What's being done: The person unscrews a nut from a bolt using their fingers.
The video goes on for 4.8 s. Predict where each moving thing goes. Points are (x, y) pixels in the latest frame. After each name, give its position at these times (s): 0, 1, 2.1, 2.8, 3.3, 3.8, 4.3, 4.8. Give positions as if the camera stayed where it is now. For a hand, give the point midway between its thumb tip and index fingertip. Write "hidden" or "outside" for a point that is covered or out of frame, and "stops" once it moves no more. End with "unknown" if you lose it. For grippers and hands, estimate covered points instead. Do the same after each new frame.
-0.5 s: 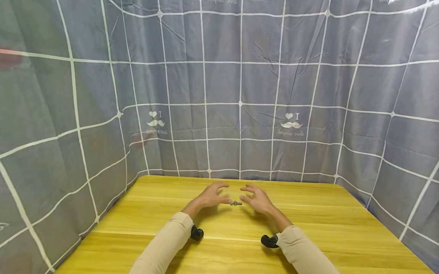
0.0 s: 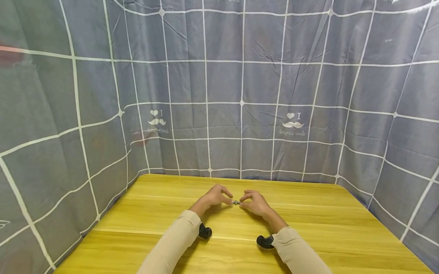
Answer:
silver metal bolt: (237, 202) (237, 195) (236, 175) stops
silver hex nut: (236, 202) (236, 195) (236, 176) stops
left hand: (230, 202) (231, 197) (231, 174) stops
right hand: (238, 204) (238, 197) (238, 176) (236, 175) stops

